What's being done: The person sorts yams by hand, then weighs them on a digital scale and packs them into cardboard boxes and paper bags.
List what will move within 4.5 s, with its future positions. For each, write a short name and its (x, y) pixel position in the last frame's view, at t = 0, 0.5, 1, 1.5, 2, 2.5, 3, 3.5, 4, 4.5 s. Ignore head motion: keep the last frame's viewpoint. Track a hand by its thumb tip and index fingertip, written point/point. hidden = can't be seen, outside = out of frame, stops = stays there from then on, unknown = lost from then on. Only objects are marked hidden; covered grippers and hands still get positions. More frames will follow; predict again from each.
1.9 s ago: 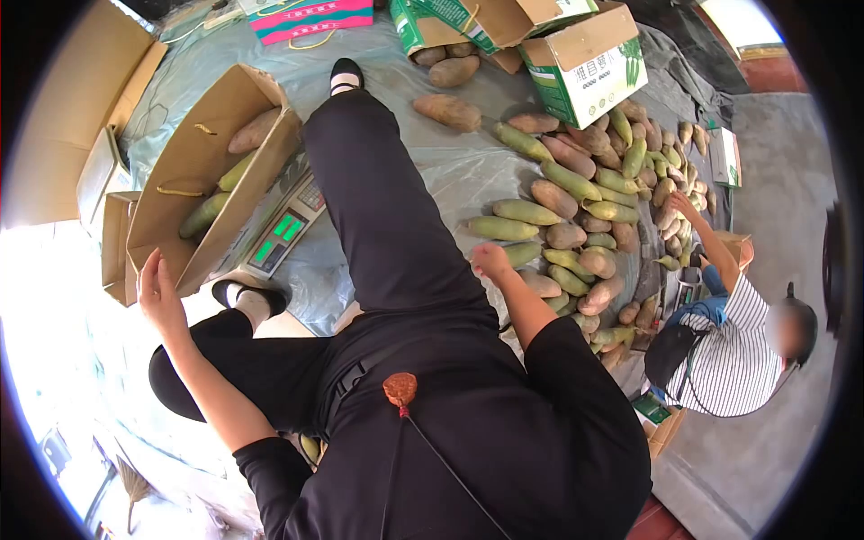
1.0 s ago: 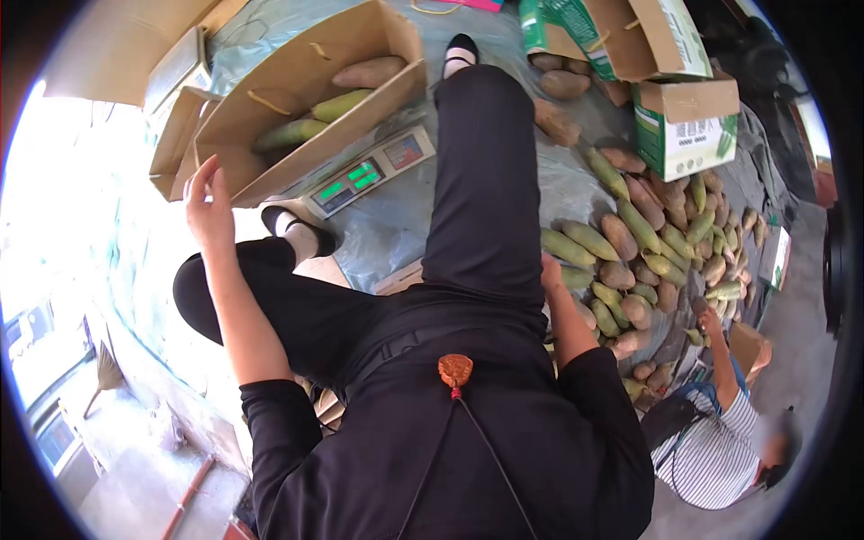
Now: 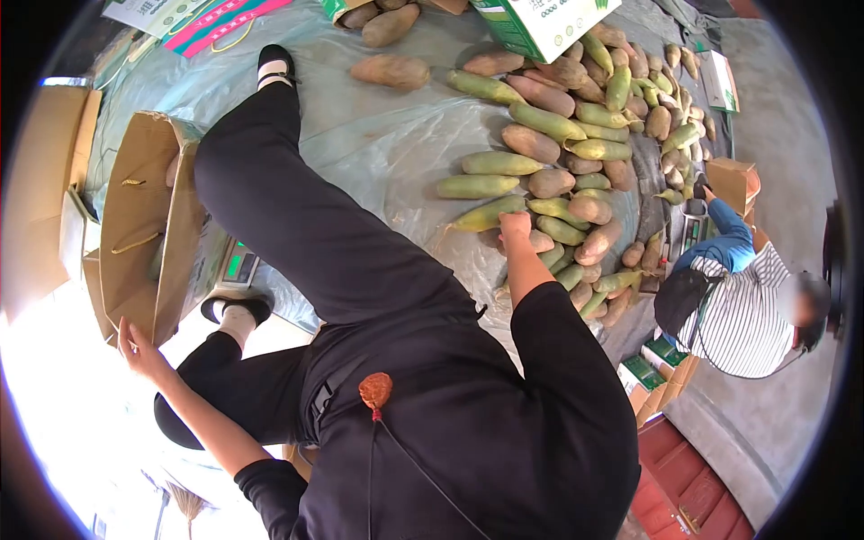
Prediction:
cardboard box with rope handles: (149, 229) (151, 225) (140, 235) (134, 255) (131, 256) (147, 236) (138, 226) (138, 225) (138, 233) (117, 275)
green radish: (489, 215) (480, 216) (476, 187) (121, 146) (166, 289) (166, 289) hidden hidden hidden hidden
left hand: (130, 326)/(123, 318) (134, 330)/(121, 322) (132, 324)/(120, 314) (130, 333)/(118, 326) (128, 334)/(117, 326) (130, 327)/(120, 319) (143, 288)/(148, 283) (160, 244)/(165, 237) (128, 332)/(124, 335) (144, 325)/(149, 330)
right hand: (499, 214)/(507, 213) (482, 197)/(492, 205) (465, 196)/(490, 165) (115, 180)/(66, 174) (117, 229)/(118, 223) (165, 131)/(155, 101) (163, 145)/(161, 114) (161, 144)/(155, 117) (163, 133)/(175, 119) (143, 135)/(153, 123)

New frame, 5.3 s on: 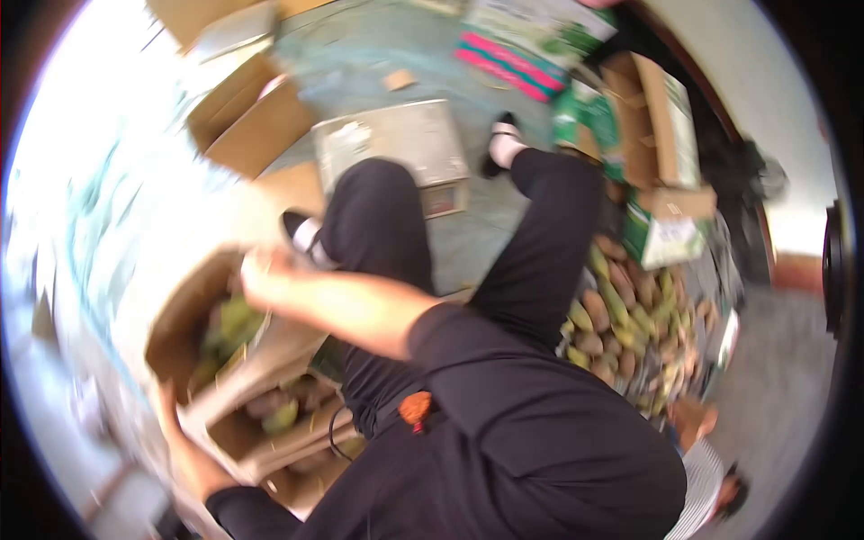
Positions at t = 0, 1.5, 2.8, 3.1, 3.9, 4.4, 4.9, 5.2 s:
cardboard box with rope handles: (223, 331) hidden (212, 367) stops
green and white cardboard box with rope handles: (651, 119) (666, 129) (441, 77) (406, 125) (398, 125) stops
green radish: (560, 310) (560, 310) (560, 310) (560, 310) (560, 310) (573, 316) (571, 318) (586, 302)
left hand: (183, 368)/(178, 362) (417, 158)/(424, 136) (371, 113)/(366, 64) (382, 165)/(396, 139) (398, 172)/(396, 163) (397, 171)/(389, 160) (398, 168)/(391, 154) (398, 169)/(394, 154)
right hand: (260, 283)/(260, 273) (666, 176)/(681, 168) (577, 104)/(564, 97) (523, 106)/(513, 94) (542, 307)/(540, 308) (556, 306)/(557, 297) (550, 306)/(547, 303) (571, 304)/(581, 290)

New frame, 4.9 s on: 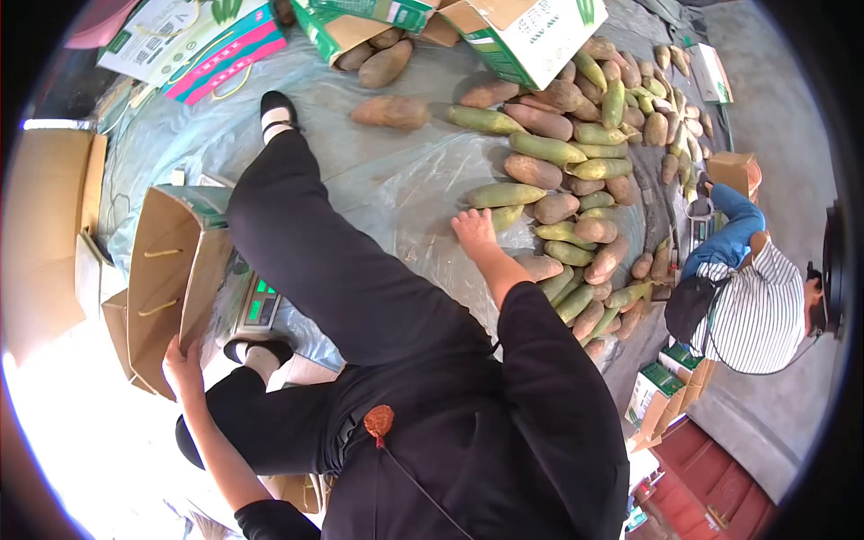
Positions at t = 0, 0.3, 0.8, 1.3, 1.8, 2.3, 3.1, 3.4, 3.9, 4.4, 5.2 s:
green and white cardboard box with rope handles: (178, 283) (175, 289) (170, 292) (171, 300) (174, 293) (178, 284) (172, 277) (166, 287) (164, 300) (164, 291) (169, 289)
green radish: (499, 219) (494, 198) (316, 82) (139, 265) hidden hidden hidden hidden (162, 283) (162, 283) hidden
green radish: (504, 196) (504, 196) (504, 196) (504, 196) (504, 196) (504, 198) (504, 201) (476, 178) (102, 176) (153, 307) hidden
right hand: (463, 229)/(460, 225) (479, 214)/(478, 192) (346, 79)/(383, 18) (126, 254)/(140, 214) (137, 226)/(147, 217) (451, 147)/(445, 136) (490, 205)/(485, 200) (476, 194)/(476, 165) (135, 187)/(114, 95) (155, 309)/(144, 305) (412, 184)/(414, 174)

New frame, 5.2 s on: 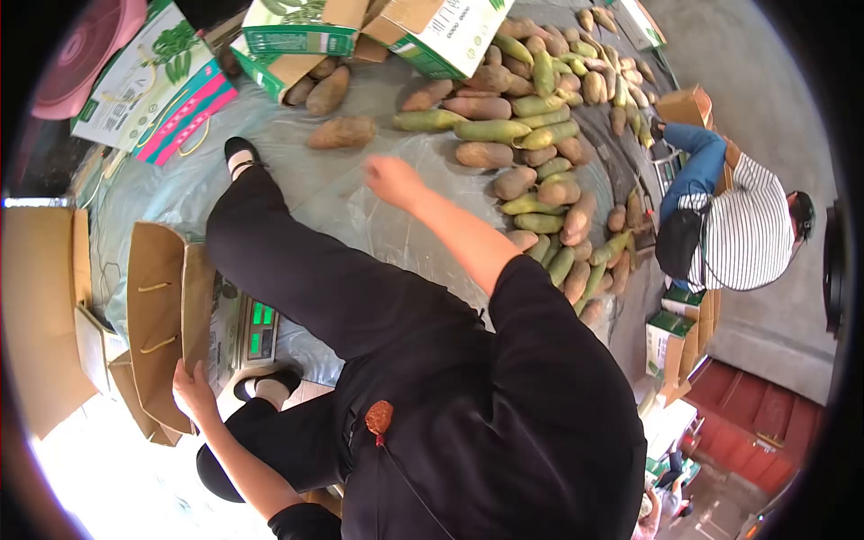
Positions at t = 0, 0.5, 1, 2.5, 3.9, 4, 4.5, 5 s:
green radish: (529, 205) (529, 205) (532, 204) (445, 223) (400, 211) (396, 187) (134, 203) (164, 370)
left hand: (197, 362)/(187, 360) (198, 362)/(188, 360) (196, 362)/(187, 359) (196, 361)/(187, 359) (196, 365)/(185, 360) (197, 366)/(186, 359) (189, 381)/(177, 365) (191, 381)/(178, 365)
right hand: (369, 184)/(370, 176) (482, 247)/(482, 246) (501, 218)/(501, 214) (427, 252)/(423, 251) (407, 231)/(415, 207) (404, 211)/(409, 184) (151, 217)/(118, 187) (168, 354)/(159, 346)

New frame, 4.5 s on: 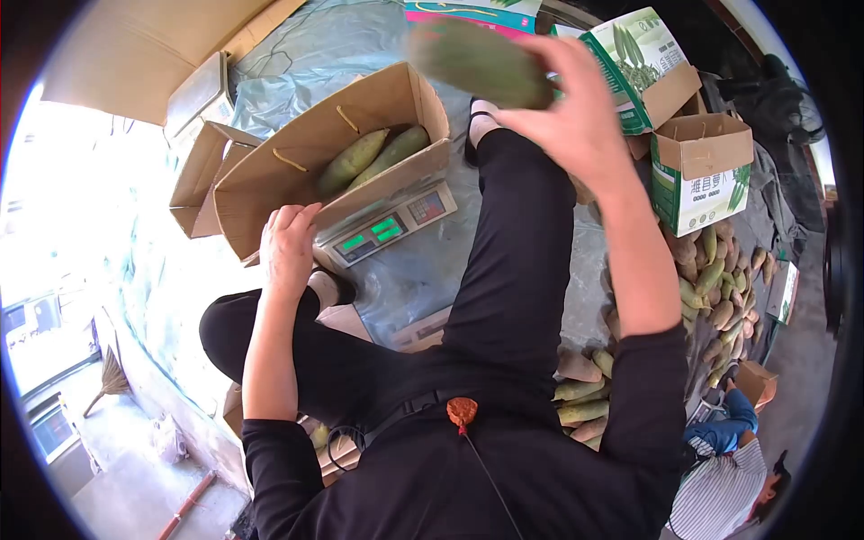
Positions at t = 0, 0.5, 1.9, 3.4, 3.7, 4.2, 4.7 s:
green and white cardboard box with rope handles: (331, 162) (353, 163) (346, 161) (325, 164) (328, 170) (347, 167) (349, 174)
green radish: (479, 65) (291, 192) hidden (336, 193) (336, 193) hidden hidden
long green radish: (649, 282) (649, 282) (651, 288) (565, 86) (400, 116) (355, 160) (355, 160)
left hand: (311, 230)/(317, 207) (311, 231)/(315, 207) (320, 225)/(315, 213) (315, 245)/(320, 230) (321, 236)/(318, 227) (320, 230)/(323, 210) (330, 227)/(325, 196)
right hand: (511, 107)/(524, 52) (307, 185)/(304, 169) (632, 273)/(640, 257) (614, 103)/(633, 67) (414, 99)/(431, 64) (581, 222)/(587, 209) (524, 409)/(527, 411)

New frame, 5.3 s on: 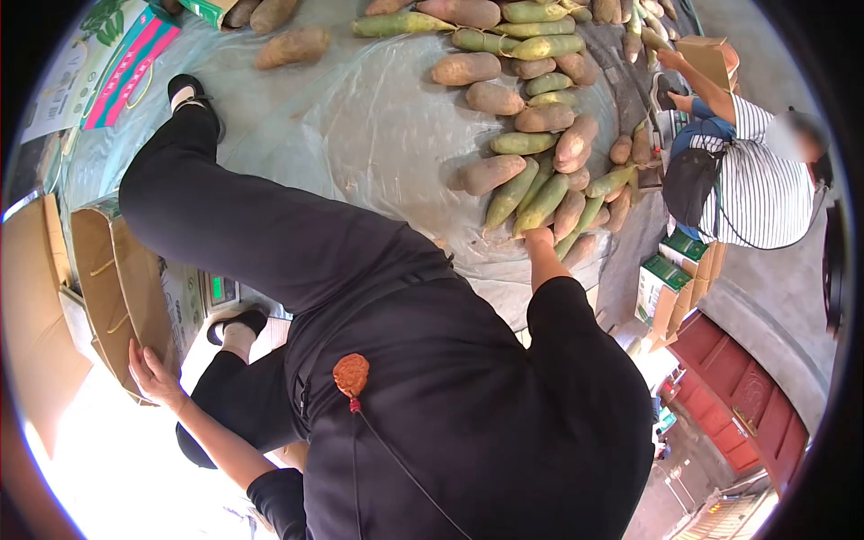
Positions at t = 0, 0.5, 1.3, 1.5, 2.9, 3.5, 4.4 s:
green radish: (543, 204) (543, 197) (267, 37) (81, 133) hidden hidden hidden
tapered green radish: (400, 24) (400, 24) (400, 24) (400, 24) (400, 24) (400, 24) (413, 62)
left hand: (144, 348)/(131, 342) (148, 351)/(137, 345) (148, 364)/(133, 358) (148, 371)/(137, 364) (134, 357)/(134, 352) (136, 360)/(135, 351) (131, 353)/(131, 343)
right hand: (518, 232)/(526, 234) (518, 205)/(525, 213) (327, 78)/(322, 40) (130, 138)/(101, 102) (418, 189)/(420, 182) (375, 57)/(372, 38) (384, 64)/(401, 71)

